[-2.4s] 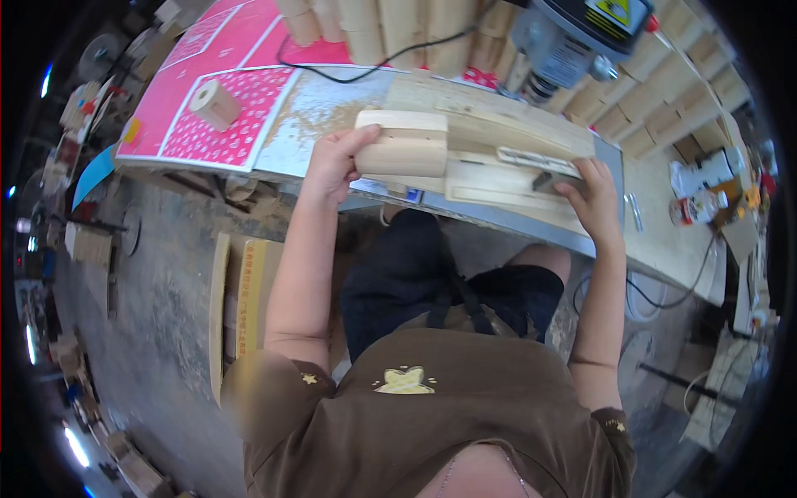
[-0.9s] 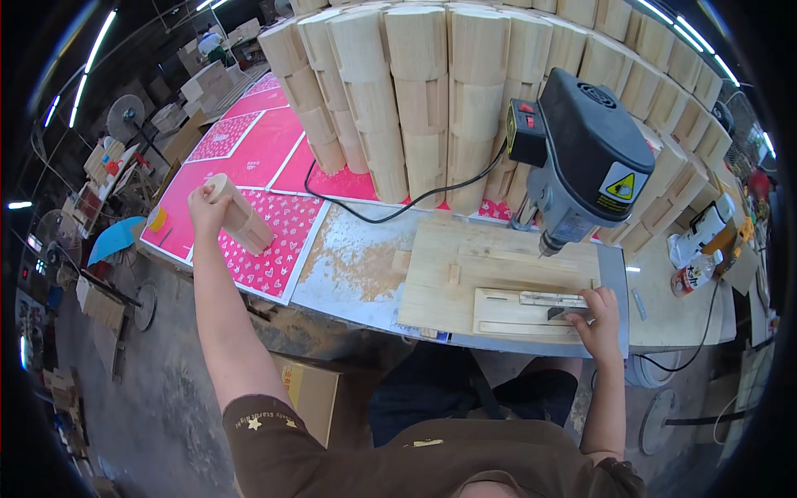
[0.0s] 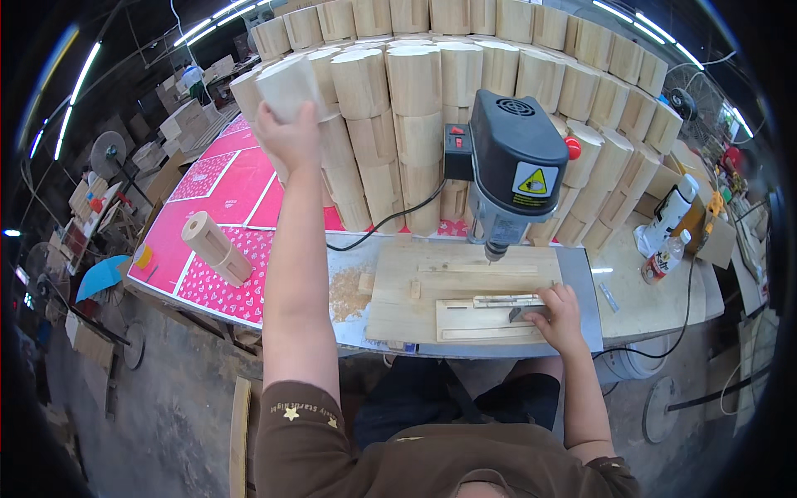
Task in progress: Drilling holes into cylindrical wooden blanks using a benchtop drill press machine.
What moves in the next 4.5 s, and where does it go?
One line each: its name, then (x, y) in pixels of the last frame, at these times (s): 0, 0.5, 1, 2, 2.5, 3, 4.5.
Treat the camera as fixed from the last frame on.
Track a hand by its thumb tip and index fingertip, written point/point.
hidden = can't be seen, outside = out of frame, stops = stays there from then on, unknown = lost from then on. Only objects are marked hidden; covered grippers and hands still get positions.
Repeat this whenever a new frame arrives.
slotted wooden cylinder: (291, 90) (427, 306) (431, 302) (466, 272) (463, 274) (472, 273) (487, 272)
wooden jig with metal guide: (493, 319) (495, 312) (499, 314) (491, 289) (489, 289) (491, 287) (513, 288)
drill press feed lever with red knob: (570, 149) (570, 149) (570, 149) (570, 149) (565, 157) (557, 243) (562, 239)
left hand: (309, 103)/(268, 101) (420, 301)/(420, 280) (440, 294)/(438, 285) (448, 306)/(439, 276) (443, 307)/(437, 279) (447, 308)/(440, 278) (468, 304)/(460, 279)
right hand: (531, 319)/(538, 295) (534, 305)/(540, 284) (532, 306)/(538, 288) (513, 279)/(515, 255) (559, 118)/(555, 133) (559, 256)/(551, 255) (557, 243)/(559, 246)

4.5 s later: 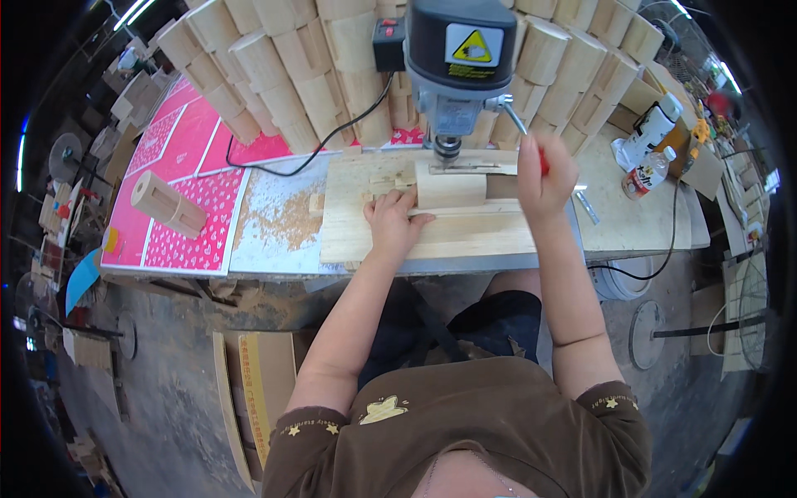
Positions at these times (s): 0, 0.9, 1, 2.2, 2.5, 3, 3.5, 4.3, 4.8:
slotted wooden cylinder: (451, 184) (367, 217) (359, 221) (430, 184) (427, 185) (420, 186) (425, 185) (426, 185) (408, 186)
wooden jig with metal guide: (479, 198) (461, 206) (456, 208) (454, 199) (452, 199) (448, 200) (452, 198) (451, 198) (440, 198)
drill press feed lever with red knob: (527, 136) (518, 41) (518, 41) hidden hidden (520, 50) (521, 49) hidden hidden
left hand: (430, 218)/(418, 192) (359, 240)/(347, 235) (351, 239)/(340, 238) (415, 222)/(396, 186) (408, 224)/(397, 190) (401, 222)/(390, 190) (398, 220)/(392, 191) (406, 222)/(397, 188) (391, 222)/(384, 201)
right hand: (521, 139)/(523, 143) (495, 194)/(497, 176) (495, 194)/(497, 177) (478, 190)/(479, 159) (506, 143)/(522, 108) (502, 6)/(505, 18) (502, 10)/(504, 12) (506, 172)/(507, 182) (567, 91)/(563, 78)

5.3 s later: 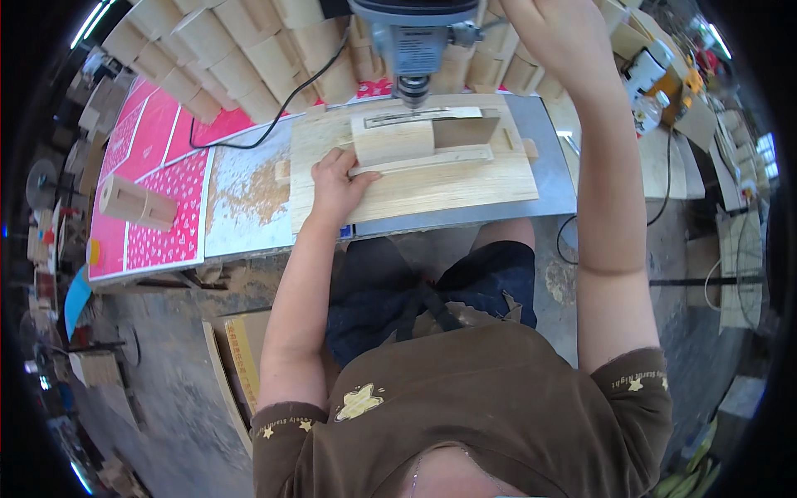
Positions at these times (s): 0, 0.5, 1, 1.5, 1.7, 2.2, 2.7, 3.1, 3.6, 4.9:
slotted wooden cylinder: (394, 138) (403, 134) (436, 130) (429, 131) (426, 132) (417, 136) (352, 182) (424, 154) (402, 134) (400, 134)
wooden jig with metal guide: (426, 148) (434, 146) (463, 144) (457, 144) (454, 144) (451, 146) (428, 174) (449, 168) (432, 147) (430, 147)
drill press feed lever with red knob: (501, 21) (498, 79) (515, 1) (492, 80) (506, 20) outside hidden hidden hidden (505, 51)
left hand: (377, 177)/(366, 152) (381, 174)/(369, 152) (403, 171)/(390, 141) (405, 171)/(392, 139) (403, 172)/(389, 143) (395, 164)/(381, 144) (323, 164)/(326, 181) (399, 164)/(384, 162) (391, 174)/(368, 137) (384, 175)/(365, 139)
right hand: outside (492, 93)/(487, 86) outside (486, 100)/(485, 101) outside (471, 111)/(482, 109) (464, 161)/(477, 137) (472, 162)/(478, 133) (463, 142)/(462, 93) (507, 46)/(506, 51)

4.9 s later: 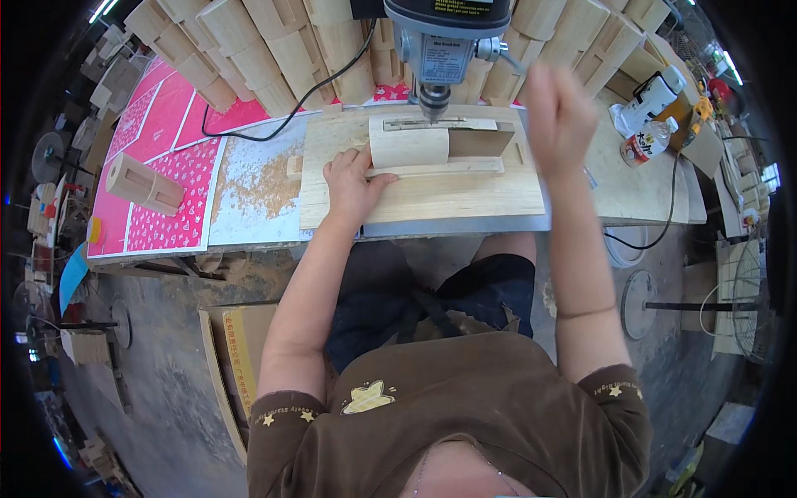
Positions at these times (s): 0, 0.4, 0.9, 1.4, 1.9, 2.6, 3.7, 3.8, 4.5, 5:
slotted wooden cylinder: (410, 141) (443, 138) (439, 141) (439, 139) (375, 157) (168, 189) (102, 158) stops
slotted wooden cylinder: (229, 25) (229, 25) (229, 25) (229, 25) (229, 25) (229, 25) (229, 25) (190, 22) (332, 144) (384, 181)
wooden jig with metal guide: (438, 156) (469, 153) (466, 155) (465, 154) (449, 167) (454, 186) (452, 187) (450, 187) (450, 181) (444, 187)
drill press feed lever with red knob: (519, 67) (530, 25) (506, 93) (511, 9) hidden hidden hidden hidden hidden hidden
left hand: (391, 181)/(375, 144) (417, 176)/(401, 140) (419, 175)/(403, 139) (421, 170)/(404, 142) (351, 186)/(342, 169) (162, 194)/(145, 193) (234, 38)/(194, 35) (254, 31)/(210, 29) (322, 180)/(319, 111) (354, 205)/(376, 147)
right hand: (523, 63)/(521, 68) outside/(527, 0) (498, 112)/(501, 112) (510, 10)/(511, 15) (500, 152)/(505, 137) (501, 174)/(506, 149) (504, 184)/(509, 158) (501, 184)/(508, 157) (496, 176)/(503, 150) (494, 176)/(499, 149)

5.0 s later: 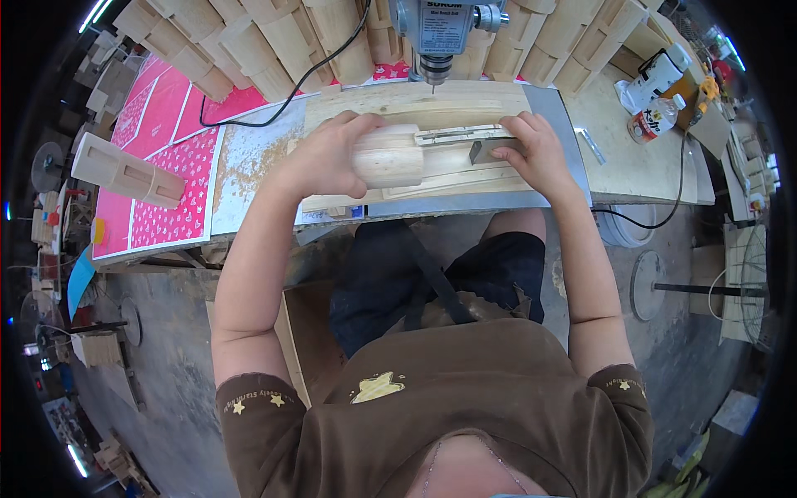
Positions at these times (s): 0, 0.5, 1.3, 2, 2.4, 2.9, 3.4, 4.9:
slotted wooden cylinder: (386, 157) (424, 137) (414, 117) (414, 117) (440, 116) (445, 119) (424, 117) (425, 161)
wooden jig with metal guide: (448, 163) (453, 151) (446, 131) (445, 131) (468, 130) (467, 135) (436, 127) (447, 173)
drill press feed lever with red knob: hidden hidden outside (509, 56) outside (505, 67) outside hidden
left hand: (356, 184)/(377, 125) (420, 176)/(382, 135) (391, 158)/(380, 131) (390, 158)/(379, 130) (412, 154)/(401, 135) (414, 153)/(398, 145) (397, 151)/(393, 136) (397, 148)/(391, 167)
right hand: (499, 150)/(504, 123) (486, 140)/(488, 109) outside (497, 85)/(495, 69) outside (498, 97)/(500, 93) outside (488, 158)/(496, 137)

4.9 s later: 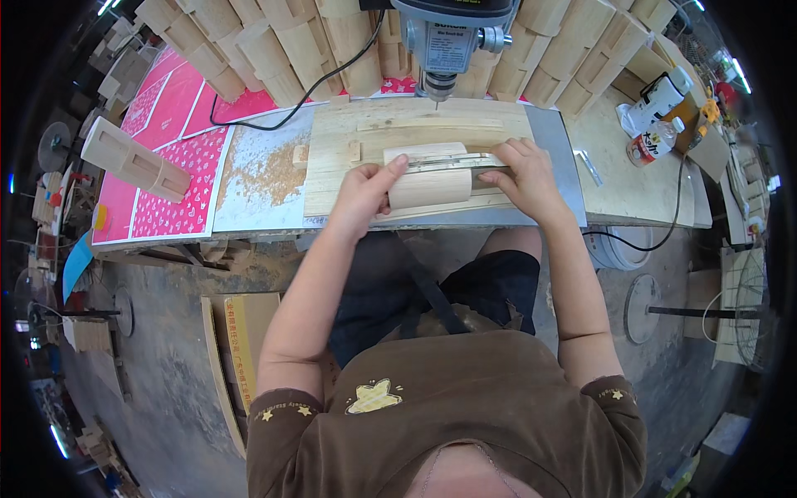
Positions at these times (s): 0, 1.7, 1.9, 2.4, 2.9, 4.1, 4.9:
slotted wooden cylinder: (428, 176) (423, 131) (424, 130) (454, 127) (450, 129) (360, 165) (464, 186)
wooden jig with metal guide: (448, 188) (452, 145) (452, 145) (480, 144) (475, 144) (445, 174) (472, 201)
drill press feed lever with red knob: hidden (524, 75) (517, 82) outside (517, 83) hidden hidden
left hand: (402, 161)/(395, 179) (400, 168)/(387, 132) (399, 169)/(386, 133) (428, 165)/(415, 128) (425, 166)/(412, 129) (336, 154)/(336, 169) (409, 141)/(405, 141)
right hand: (489, 177)/(498, 156) (523, 92)/(517, 94) (507, 110)/(503, 105) outside (503, 111)/(501, 110) (488, 159)/(496, 138) (516, 190)/(520, 166)

